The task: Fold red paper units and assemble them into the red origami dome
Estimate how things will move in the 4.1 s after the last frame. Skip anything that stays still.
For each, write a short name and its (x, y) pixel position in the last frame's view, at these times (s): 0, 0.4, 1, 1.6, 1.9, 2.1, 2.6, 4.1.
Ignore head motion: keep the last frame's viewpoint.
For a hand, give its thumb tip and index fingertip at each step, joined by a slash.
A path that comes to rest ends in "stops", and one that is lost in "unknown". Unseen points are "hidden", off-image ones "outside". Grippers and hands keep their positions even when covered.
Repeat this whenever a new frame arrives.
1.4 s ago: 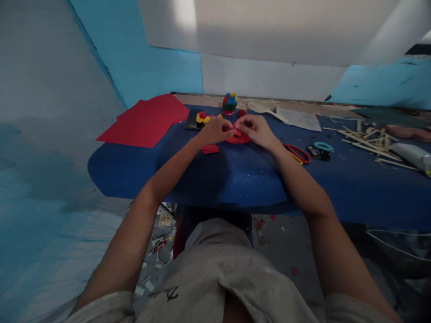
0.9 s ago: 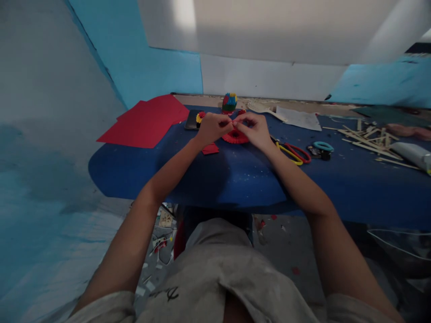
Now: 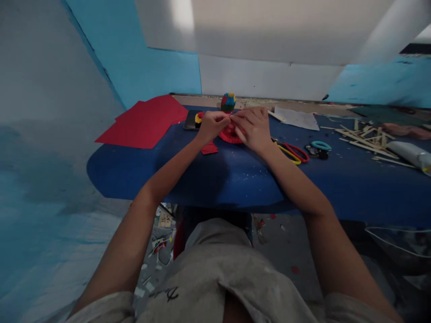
right hand: (232, 125)/(227, 120) (233, 124)/(228, 116) (235, 121)/(234, 121) (235, 118)/(236, 114) (237, 113)/(235, 118) (234, 117)/(234, 120) (236, 125)/(231, 126) (229, 122)/(227, 120)

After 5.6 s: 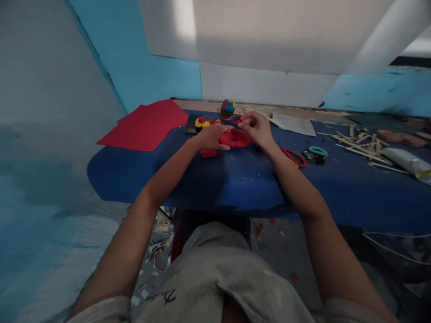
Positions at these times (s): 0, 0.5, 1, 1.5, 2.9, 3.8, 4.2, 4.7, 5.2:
red origami dome: (235, 138) (235, 128) (236, 132) (233, 131) (180, 74) (235, 133) (234, 134) (236, 135) (240, 135)
small red paper unit: (239, 120) (264, 101) (250, 112) (257, 108) (253, 112) (247, 112) (246, 110) (251, 108) (254, 110)
left hand: (229, 148)/(234, 133) (227, 118)/(229, 120) (228, 120)/(227, 129) (228, 124)/(228, 123) (159, 86)/(171, 75) unknown
right hand: (237, 123)/(239, 121) (264, 105)/(259, 100) (249, 111)/(247, 109) (255, 107)/(254, 106) (253, 109)/(254, 112) (248, 108)/(246, 108) (248, 108)/(245, 107) (254, 107)/(250, 105) (255, 106)/(253, 106)

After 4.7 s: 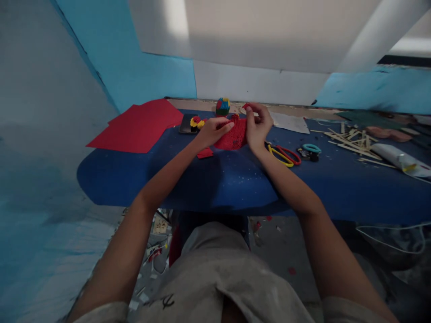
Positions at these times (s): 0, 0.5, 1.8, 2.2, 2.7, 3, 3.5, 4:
red origami dome: (232, 135) (236, 135) (238, 138) (238, 137) (231, 133) (230, 128) (231, 120) (229, 120)
small red paper unit: (246, 107) (249, 108) (238, 121) (238, 120) (241, 110) (243, 103) (250, 102) (247, 104)
left hand: (233, 123)/(229, 131) (239, 136)/(235, 124) (240, 140)/(239, 128) (240, 141)/(238, 127) (232, 121)/(232, 115) unknown
right hand: (249, 106)/(244, 104) (250, 105)/(247, 104) (240, 122)/(238, 122) (240, 123)/(238, 121) (238, 107)/(240, 108) (242, 99)/(242, 102) (250, 98)/(244, 99) (249, 100)/(243, 103)

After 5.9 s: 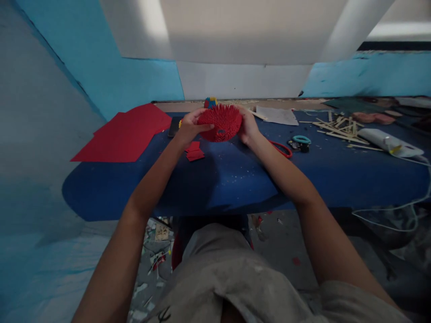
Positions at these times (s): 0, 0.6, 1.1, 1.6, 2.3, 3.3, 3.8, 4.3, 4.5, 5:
red origami dome: (220, 123) (219, 124) (219, 125) (219, 134) (219, 138) (218, 140) stops
small red paper unit: hidden hidden hidden (229, 110) (224, 116) (222, 117) (221, 118) (221, 120) (220, 124) (219, 126)
left hand: (216, 126)/(212, 111) (215, 125)/(212, 110) (213, 125)/(211, 113) (223, 135)/(217, 129) (224, 133)/(213, 137) (225, 134)/(212, 137) (226, 134)/(215, 136) (225, 134)/(216, 136) (225, 135)/(218, 136) (225, 141)/(208, 139)
right hand: (233, 103)/(228, 108) (232, 106)/(229, 107) (232, 105)/(232, 108) (229, 107)/(230, 109) (222, 114)/(224, 115) (220, 117)/(222, 116) (219, 119)/(221, 117) (221, 122)/(222, 119) (221, 126)/(222, 123) (219, 129)/(220, 125)

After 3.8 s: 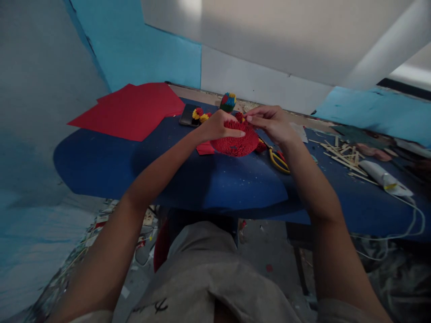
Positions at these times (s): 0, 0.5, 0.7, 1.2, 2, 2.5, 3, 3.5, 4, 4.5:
red origami dome: (236, 141) (236, 141) (236, 142) (236, 142) (236, 144) (208, 91) (236, 124) (230, 135) (236, 138) (236, 138)
small red paper unit: (245, 118) (245, 120) (244, 123) (244, 125) (241, 130) hidden hidden hidden hidden hidden
small red paper unit: hidden hidden hidden hidden hidden (202, 139) (202, 139) (203, 135) (240, 114) (236, 116)
left hand: (246, 136)/(233, 135) (245, 135)/(234, 135) (245, 136)/(235, 135) (243, 142)/(226, 136) (242, 145)/(226, 137) (208, 80)/(206, 80) (214, 139)/(211, 128) (209, 135)/(207, 134) (237, 104)/(239, 108) (235, 115)/(234, 113)
right hand: (244, 118)/(245, 117) (245, 121)/(246, 118) (245, 126)/(245, 123) (242, 128)/(244, 125) (240, 137)/(242, 130) (252, 99)/(252, 98) (238, 132)/(238, 123) (238, 147)/(234, 139) (237, 121)/(236, 107) (238, 126)/(233, 120)

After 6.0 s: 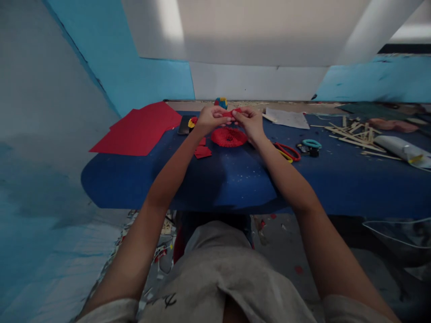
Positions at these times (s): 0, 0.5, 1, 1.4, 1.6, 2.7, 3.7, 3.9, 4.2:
left hand: (234, 118)/(229, 115) (230, 123)/(226, 121) (226, 113)/(225, 114) (227, 113)/(227, 113) (227, 116)/(226, 116) (230, 109)/(232, 101) (230, 114)/(229, 115) (230, 114)/(229, 116) (228, 111)/(225, 112)
right hand: (231, 109)/(234, 112) (229, 117)/(228, 110) (228, 122)/(225, 116) (226, 125)/(226, 123) (227, 123)/(226, 124) (234, 109)/(230, 107) (226, 121)/(227, 111) (226, 123)/(227, 112) (234, 111)/(232, 110)

